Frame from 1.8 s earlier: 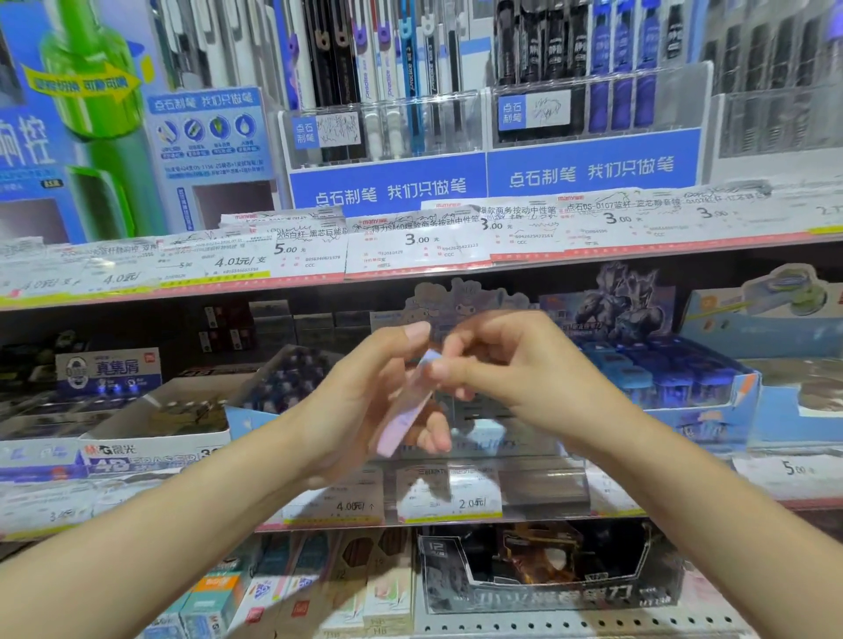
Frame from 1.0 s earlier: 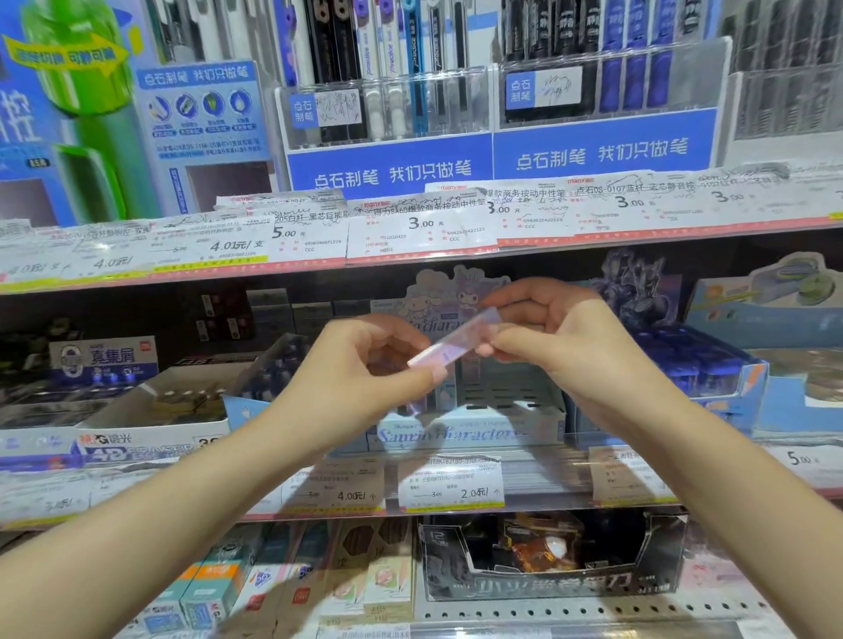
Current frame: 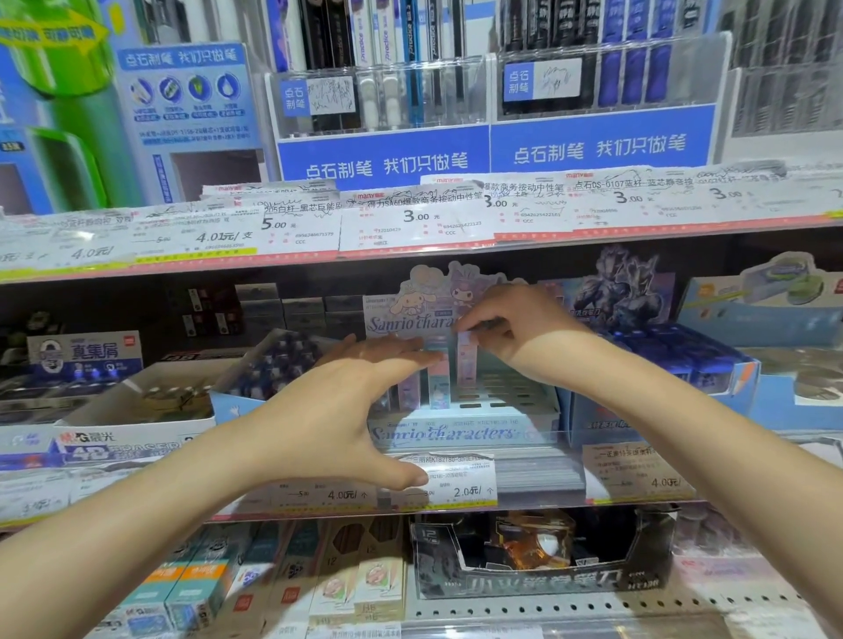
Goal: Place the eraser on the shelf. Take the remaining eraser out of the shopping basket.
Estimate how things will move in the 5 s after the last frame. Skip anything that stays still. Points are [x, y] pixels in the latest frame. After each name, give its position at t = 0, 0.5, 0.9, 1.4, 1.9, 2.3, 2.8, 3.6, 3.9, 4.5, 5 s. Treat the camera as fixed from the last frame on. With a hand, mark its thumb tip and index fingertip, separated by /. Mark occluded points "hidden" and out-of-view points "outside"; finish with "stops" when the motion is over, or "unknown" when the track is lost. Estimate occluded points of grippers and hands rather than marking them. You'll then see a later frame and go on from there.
left hand: [431, 474]/[447, 354] [430, 472]/[448, 352] [433, 466]/[452, 351] [461, 403]/[450, 369] outside outside outside outside outside outside outside
right hand: [473, 329]/[451, 324] [488, 322]/[455, 333] [492, 326]/[457, 339] [505, 365]/[488, 353] outside outside outside outside outside outside outside

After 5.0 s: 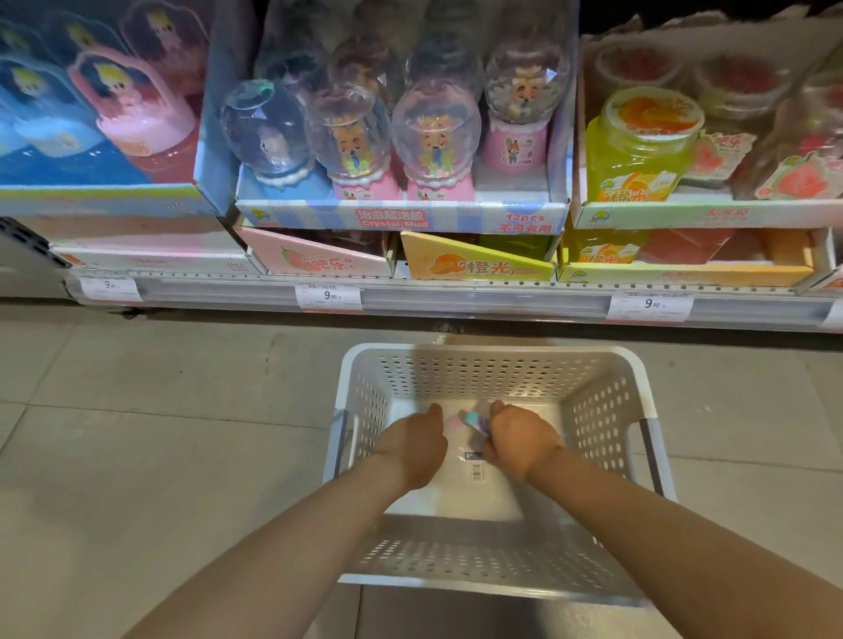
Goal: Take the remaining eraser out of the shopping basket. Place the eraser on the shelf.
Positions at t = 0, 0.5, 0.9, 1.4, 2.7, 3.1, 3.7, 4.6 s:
purple eraser with teal tip: [478, 424] [516, 300] hidden hidden hidden hidden hidden hidden
blue eraser with pink tip: [449, 427] [425, 312] hidden hidden hidden hidden hidden hidden
left hand: [435, 423]/[430, 412] [390, 318]/[399, 327] unknown
right hand: [481, 436]/[494, 416] [514, 332]/[514, 343] unknown

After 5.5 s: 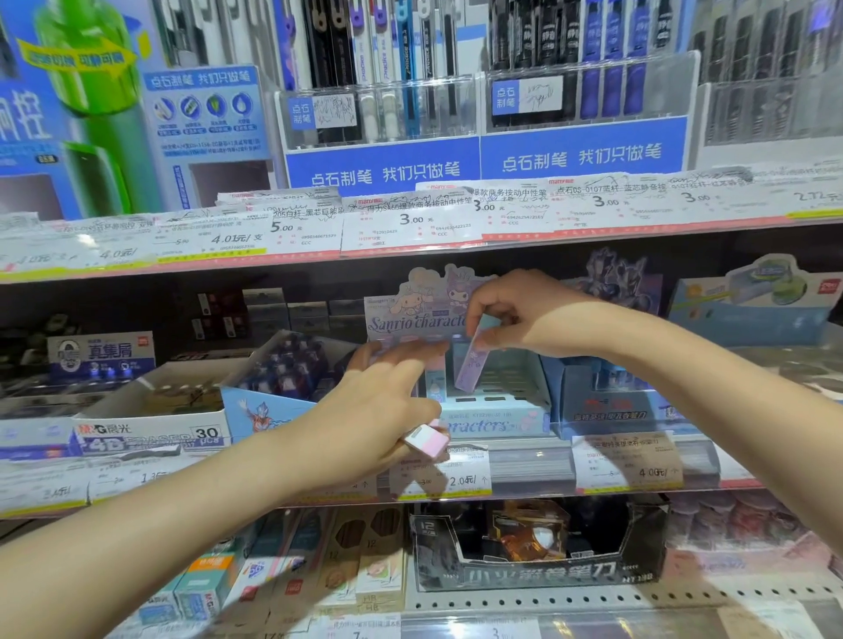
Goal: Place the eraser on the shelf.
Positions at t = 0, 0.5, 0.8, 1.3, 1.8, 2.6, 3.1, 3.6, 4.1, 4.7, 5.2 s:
blue eraser with pink tip: [425, 440] [426, 440] [426, 440] [426, 439] [425, 441] [427, 427] [421, 460] [455, 415] [459, 376] [470, 363] [466, 370]
blue eraser with pink tip: hidden hidden hidden hidden hidden hidden hidden [395, 437] [408, 402] [401, 400] [399, 393]
left hand: [435, 429]/[412, 427] [431, 432]/[413, 425] [432, 428]/[414, 426] [432, 430]/[413, 426] [441, 432]/[413, 431] [419, 420]/[418, 418] [473, 433]/[456, 484] [442, 404]/[480, 450] [452, 394]/[443, 436] [404, 398]/[437, 357] [405, 393]/[436, 363]
right hand: [467, 345]/[468, 339] [464, 338]/[453, 330] [469, 336]/[462, 336] [474, 336]/[467, 342] [478, 337]/[476, 346] [469, 339]/[450, 335] [431, 419]/[437, 417] [471, 362]/[454, 362] [456, 355]/[456, 322] [466, 345]/[468, 326] [492, 343]/[453, 346]

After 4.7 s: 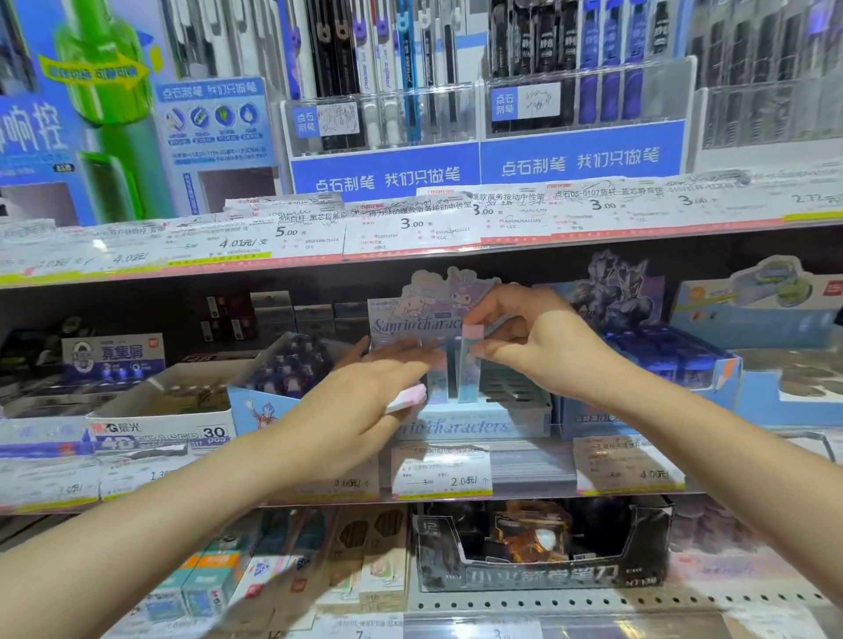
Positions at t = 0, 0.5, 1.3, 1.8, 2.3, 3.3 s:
blue eraser with pink tip: [403, 401] [401, 394] [398, 390] [477, 345] [499, 363] [496, 372]
left hand: [405, 399]/[439, 358] [407, 394]/[438, 364] [420, 387]/[398, 415] [459, 442]/[464, 350] [469, 459]/[472, 354] [465, 463]/[463, 372]
right hand: [467, 347]/[468, 328] [492, 345]/[454, 348] [402, 390]/[397, 381] [478, 313]/[461, 303] [497, 331]/[496, 326] [496, 347]/[498, 355]

